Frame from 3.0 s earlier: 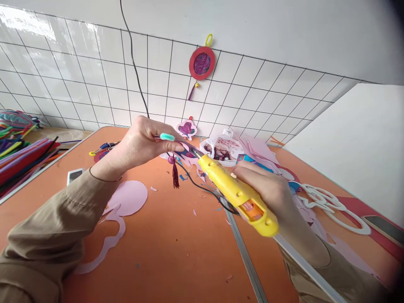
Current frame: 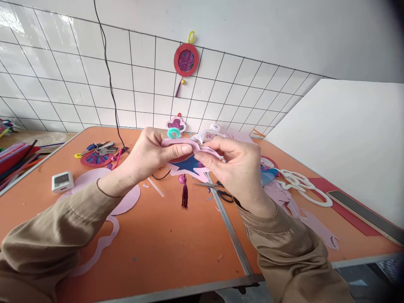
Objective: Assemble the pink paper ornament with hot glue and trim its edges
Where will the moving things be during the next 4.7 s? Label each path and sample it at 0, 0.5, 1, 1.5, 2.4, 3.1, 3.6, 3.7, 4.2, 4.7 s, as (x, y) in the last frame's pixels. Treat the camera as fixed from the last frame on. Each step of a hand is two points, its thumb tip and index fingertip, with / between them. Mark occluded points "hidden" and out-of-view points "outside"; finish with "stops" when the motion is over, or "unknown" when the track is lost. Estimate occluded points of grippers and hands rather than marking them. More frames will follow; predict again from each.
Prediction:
pink paper ornament with tassel: (188, 162) (189, 163) (190, 163) (187, 159) (186, 168) (185, 170) (183, 169) (183, 168) (184, 167) (189, 166)
left hand: (206, 151)/(193, 154) (204, 150)/(188, 160) (201, 147)/(185, 161) (201, 140)/(189, 154) unknown
right hand: (190, 150)/(198, 160) (192, 150)/(202, 165) (197, 150)/(202, 159) (201, 147)/(212, 166) (181, 153)/(204, 161) (187, 148)/(205, 162) (188, 151)/(204, 162) (185, 154)/(201, 162) (189, 152)/(201, 159) (202, 139)/(204, 158)

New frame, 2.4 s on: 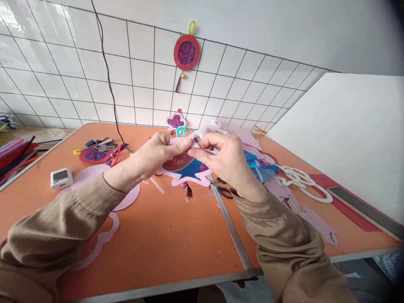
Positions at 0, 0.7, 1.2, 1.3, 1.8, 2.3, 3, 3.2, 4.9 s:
right hand: (181, 148)/(204, 157) (187, 142)/(205, 157) (188, 146)/(204, 158) (185, 149)/(201, 157) (189, 147)/(201, 155) (202, 133)/(204, 153) (192, 142)/(208, 158) (188, 147)/(204, 159) (146, 158)/(146, 150)

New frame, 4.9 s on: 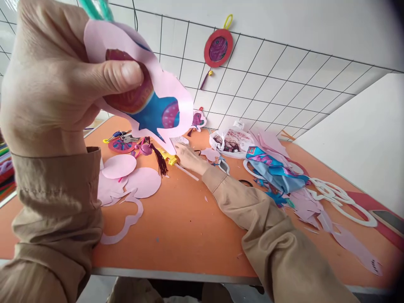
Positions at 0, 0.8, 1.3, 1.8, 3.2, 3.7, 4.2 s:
pink paper ornament with tassel: hidden (196, 146) (197, 163) (196, 164) (202, 161) (201, 161) (201, 157)
yellow hot glue gun: (168, 157) (296, 116) (281, 162) (275, 168) (272, 187) (263, 188) (257, 188)
right hand: (167, 152)/(167, 144) (257, 139)/(257, 127) (248, 174)/(246, 171) (247, 174)/(233, 168) (250, 175)/(272, 186) (255, 174)/(270, 188) (257, 175)/(268, 190)

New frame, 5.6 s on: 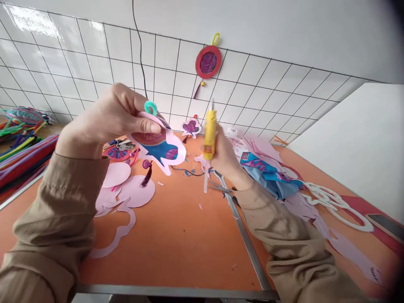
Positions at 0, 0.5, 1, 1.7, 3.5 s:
pink paper ornament with tassel: (158, 143) (156, 155) (197, 164) (205, 170) (201, 154)
yellow hot glue gun: (210, 133) (191, 153) (172, 171) stops
left hand: (165, 130)/(163, 126) (168, 142)/(164, 135) (214, 156)/(198, 153) (223, 161)/(201, 161) (206, 111)/(196, 143)

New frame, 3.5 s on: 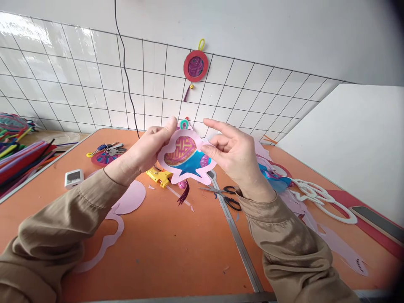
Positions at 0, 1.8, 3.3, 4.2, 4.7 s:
pink paper ornament with tassel: (186, 157) (181, 150) (133, 101) hidden hidden
yellow hot glue gun: (159, 176) (159, 176) (162, 175) (144, 145) (144, 145)
right hand: (200, 145)/(198, 122) (187, 160)/(195, 169) (176, 173)/(170, 175) (184, 159)/(178, 159) (234, 201)/(223, 192)

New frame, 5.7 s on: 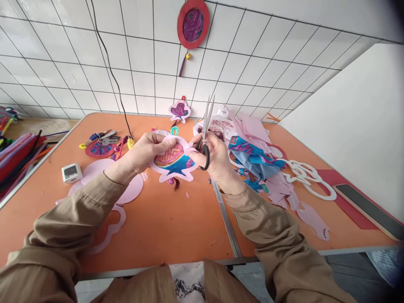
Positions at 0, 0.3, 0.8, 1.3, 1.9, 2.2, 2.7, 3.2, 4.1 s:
pink paper ornament with tassel: (174, 157) (185, 149) (175, 143) stops
black-handled scissors: (205, 139) (217, 132) (213, 141) (204, 152) stops
left hand: (178, 138)/(169, 153) (175, 143)/(180, 146) (178, 141)/(173, 145) unknown
right hand: (183, 153)/(194, 142) (193, 143)/(204, 137) (219, 152)/(204, 153) (208, 169)/(197, 165) (205, 169)/(196, 166) (205, 168)/(198, 167) (205, 172)/(195, 166) stops

